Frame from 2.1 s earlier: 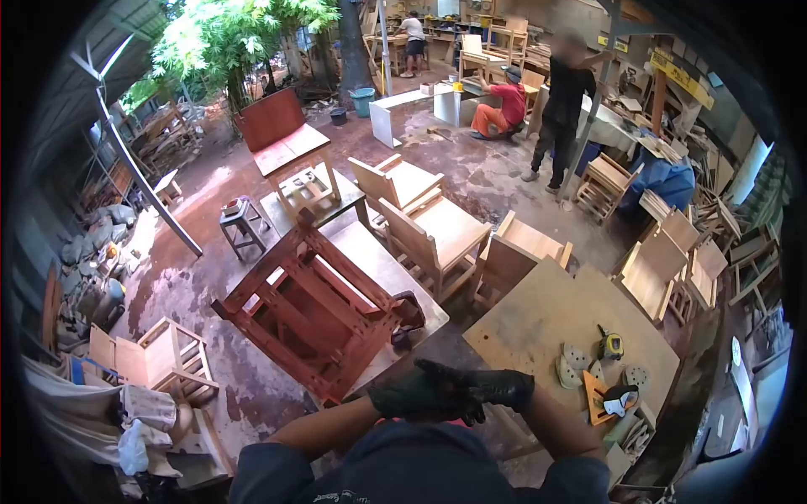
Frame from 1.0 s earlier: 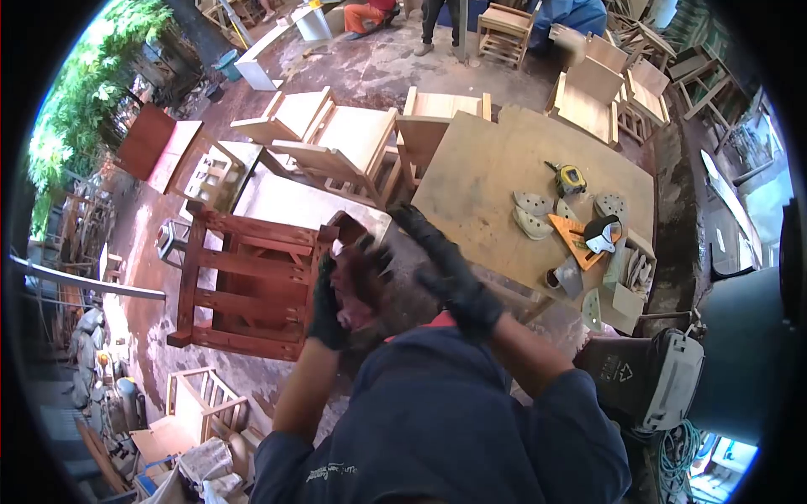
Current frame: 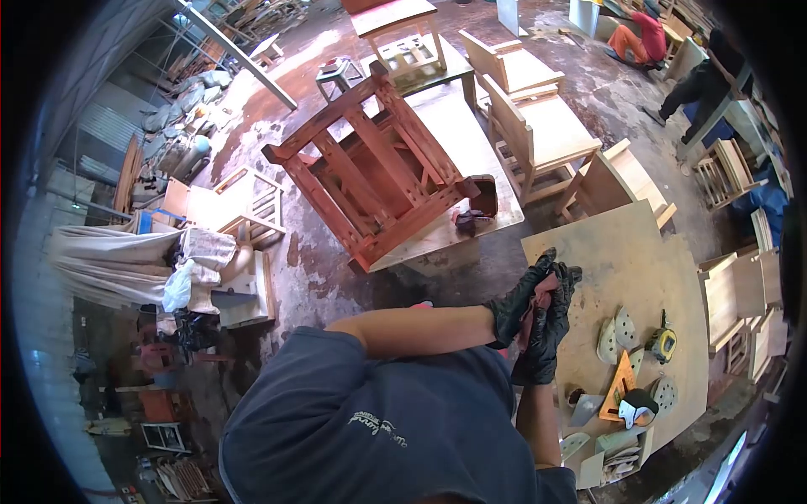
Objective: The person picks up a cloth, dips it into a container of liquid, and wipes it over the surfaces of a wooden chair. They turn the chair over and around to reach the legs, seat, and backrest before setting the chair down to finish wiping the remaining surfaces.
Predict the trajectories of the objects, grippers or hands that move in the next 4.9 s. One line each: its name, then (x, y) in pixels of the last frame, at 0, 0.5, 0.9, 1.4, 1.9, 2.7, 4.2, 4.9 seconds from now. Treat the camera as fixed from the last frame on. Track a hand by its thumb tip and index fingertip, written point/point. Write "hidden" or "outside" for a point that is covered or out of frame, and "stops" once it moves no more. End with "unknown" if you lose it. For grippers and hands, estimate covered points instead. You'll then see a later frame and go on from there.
red-stained wooden chair: (372, 170) (372, 170) (372, 170) (372, 170) (356, 179) (338, 145) (310, 119) (360, 82)
pinkish-red rag: (543, 296) (601, 282) (587, 302) stops
left hand: (548, 277)/(566, 263) (545, 256)/(581, 263) (380, 193)/(424, 173) (253, 224)/(276, 202) (265, 291)/(285, 285) (298, 190)/(309, 195) (242, 98)/(251, 94) (257, 78)/(253, 68)
right hand: (537, 302)/(554, 276) (602, 282)/(614, 268) (435, 311)/(449, 281) (288, 321)/(282, 311) (346, 239)/(348, 232) (323, 137)/(329, 136) (283, 111)/(301, 121) (389, 161)/(373, 155)

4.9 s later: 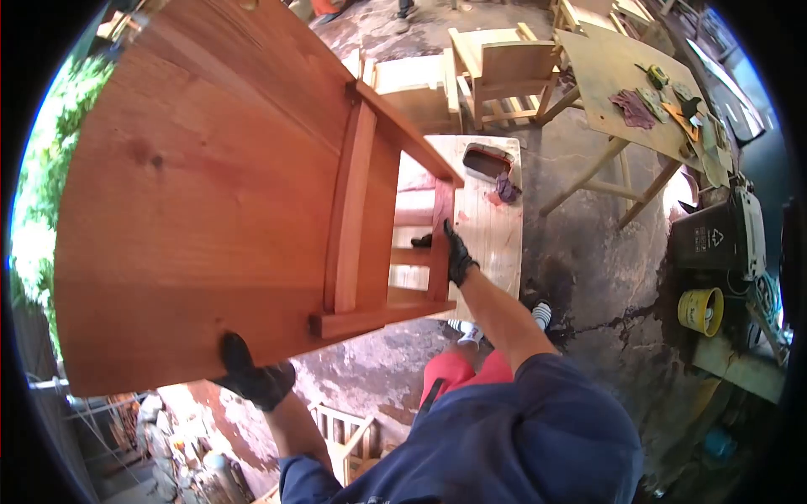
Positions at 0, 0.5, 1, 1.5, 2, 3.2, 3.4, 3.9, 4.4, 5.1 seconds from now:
red-stained wooden chair: (303, 208) (360, 199) (379, 218) (402, 196) (422, 162) (347, 280) (342, 280) (417, 178) (512, 207) (539, 261)
pinkish-red rag: (633, 108) (633, 108) (633, 108) (633, 108) (578, 169) (473, 216) (487, 246) (539, 276) (585, 236) (637, 301)
left hand: (227, 338)/(194, 339) (339, 332)/(334, 322) (369, 366)/(362, 356) (409, 347)/(379, 335) (451, 164)/(361, 171) (268, 423)/(206, 411) (262, 454)/(203, 442) (368, 300)/(310, 270) (396, 230)/(354, 205) (496, 257)/(411, 222)
right hand: (447, 219)/(419, 240) (450, 218)/(426, 233) (481, 233)/(473, 233) (628, 128)/(635, 121) (583, 154)/(581, 149) (483, 217)/(479, 202) (497, 245)/(488, 231) (543, 265)/(540, 262) (596, 236)/(595, 237) (641, 295)/(645, 294)

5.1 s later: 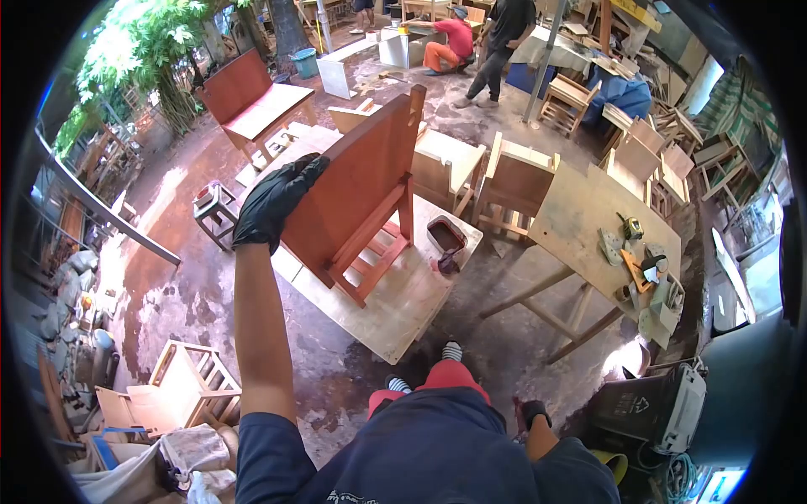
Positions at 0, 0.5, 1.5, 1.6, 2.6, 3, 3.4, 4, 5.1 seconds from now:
red-stained wooden chair: (357, 208) (356, 199) (353, 189) (353, 192) (334, 223) (339, 212) (358, 191) (350, 187) (350, 187)
pinkish-red rag: (518, 413) (574, 264) (581, 245) stops
dark purple staining cloth: (448, 263) (448, 263) (448, 263) (448, 263) (453, 262) (460, 240) (476, 196) (464, 202) (454, 210)
left hand: (321, 165)/(316, 161) (317, 175)/(305, 166) (327, 157)/(318, 147) (327, 149)/(313, 146) (269, 173)/(248, 184) (279, 166)/(266, 171) (308, 150)/(303, 143) (439, 184)/(444, 173) (433, 197)/(434, 196)
right hand: (517, 400)/(524, 404) (588, 253)/(588, 245) (462, 271)/(466, 274) (455, 266)/(459, 270) (455, 255)/(459, 253) (468, 240)/(468, 234) (487, 202)/(488, 189) (478, 182)/(470, 176) (465, 197)/(467, 176)

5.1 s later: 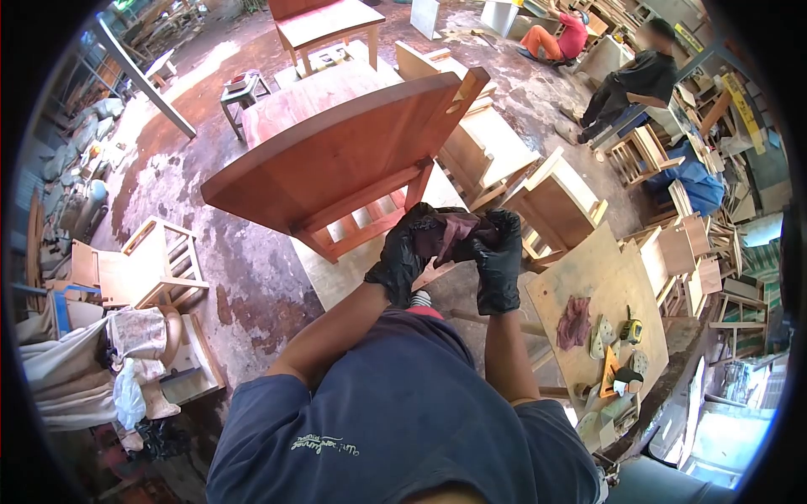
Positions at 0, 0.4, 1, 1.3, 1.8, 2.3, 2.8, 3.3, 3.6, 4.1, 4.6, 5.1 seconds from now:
dark purple staining cloth: (454, 237) (444, 231) (448, 221) (468, 220) (468, 233) (482, 241) (445, 235) (451, 234) (440, 230) (445, 229) (440, 228) (448, 239)
left hand: (429, 222)/(436, 214) (446, 230)/(453, 219) (439, 227)/(443, 207) (451, 230)/(456, 212) (454, 243)/(463, 227) (461, 249)/(464, 234) (439, 257)/(432, 248) (421, 226)/(427, 223) (399, 205)/(415, 199) (416, 209)/(428, 195) (440, 235)/(442, 202) (430, 230)/(436, 214)
right hand: (469, 238)/(485, 215) (464, 237)/(472, 219) (458, 236)/(463, 211) (458, 224)/(466, 204) (466, 225)/(466, 215) (478, 230)/(477, 227) (449, 238)/(447, 215) (481, 217)/(454, 200) (467, 225)/(459, 201) (469, 235)/(474, 200) (456, 240)/(470, 208) (470, 230)/(466, 219)

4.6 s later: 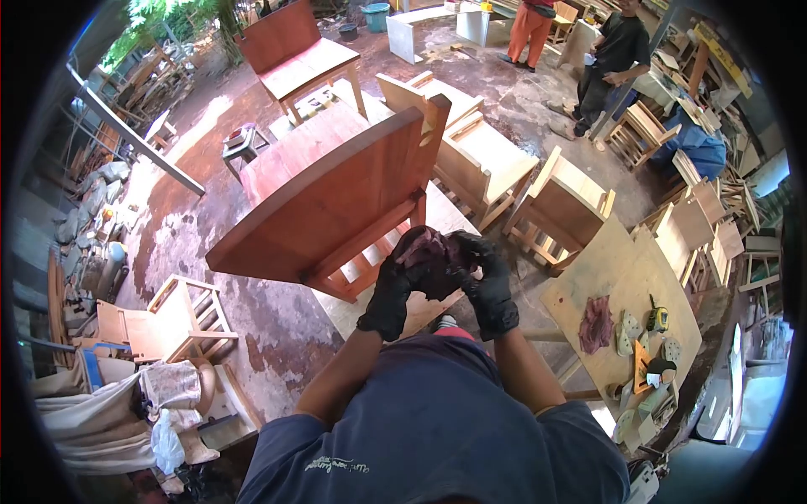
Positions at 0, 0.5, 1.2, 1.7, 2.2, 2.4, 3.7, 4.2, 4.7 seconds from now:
dark purple staining cloth: (431, 261) (444, 269) (448, 258) (467, 263) (457, 270) (464, 266) (485, 242) (460, 181) (429, 147)
left hand: (432, 268)/(430, 235) (423, 264)/(429, 247) (435, 258)/(432, 236) (432, 253)/(437, 239) (452, 260)/(453, 253) (448, 252)/(446, 246) (455, 83)/(468, 66) (416, 116)/(399, 86) (406, 114)/(392, 121)
right hand: (449, 269)/(458, 236) (465, 257)/(459, 246) (490, 262)/(501, 240) (467, 273)/(485, 232) (465, 268)/(468, 241) (473, 258)/(463, 251) (515, 230)/(482, 216) (456, 184)/(460, 165) (424, 166)/(424, 144)

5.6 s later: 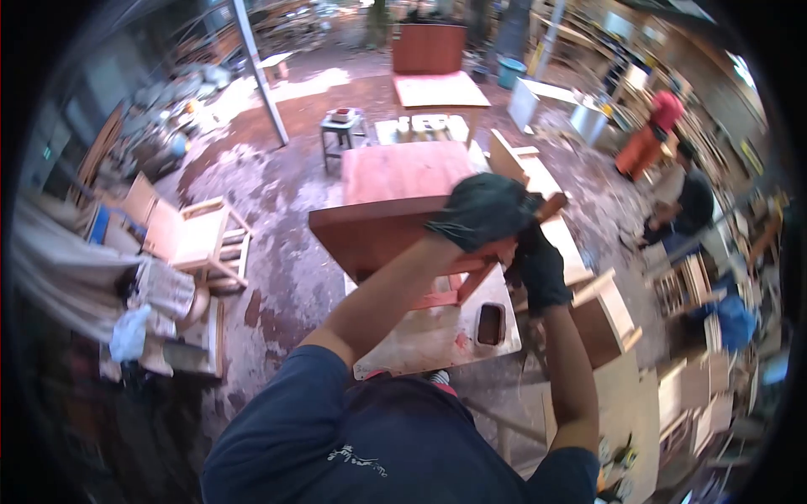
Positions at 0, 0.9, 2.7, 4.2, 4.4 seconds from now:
red-stained wooden chair: (410, 227) (398, 234) (443, 251) stops
dark purple staining cloth: (527, 237) hidden (534, 234) (553, 239) (551, 205)
left hand: (535, 202)/(517, 207) (523, 203)/(503, 210) (544, 211)/(528, 198) (544, 201)/(532, 191) (543, 199)/(530, 190)
right hand: (525, 241)/(522, 226) (532, 235)/(530, 228) (531, 244)/(535, 220) (542, 244)/(558, 223) (546, 224)/(553, 197)

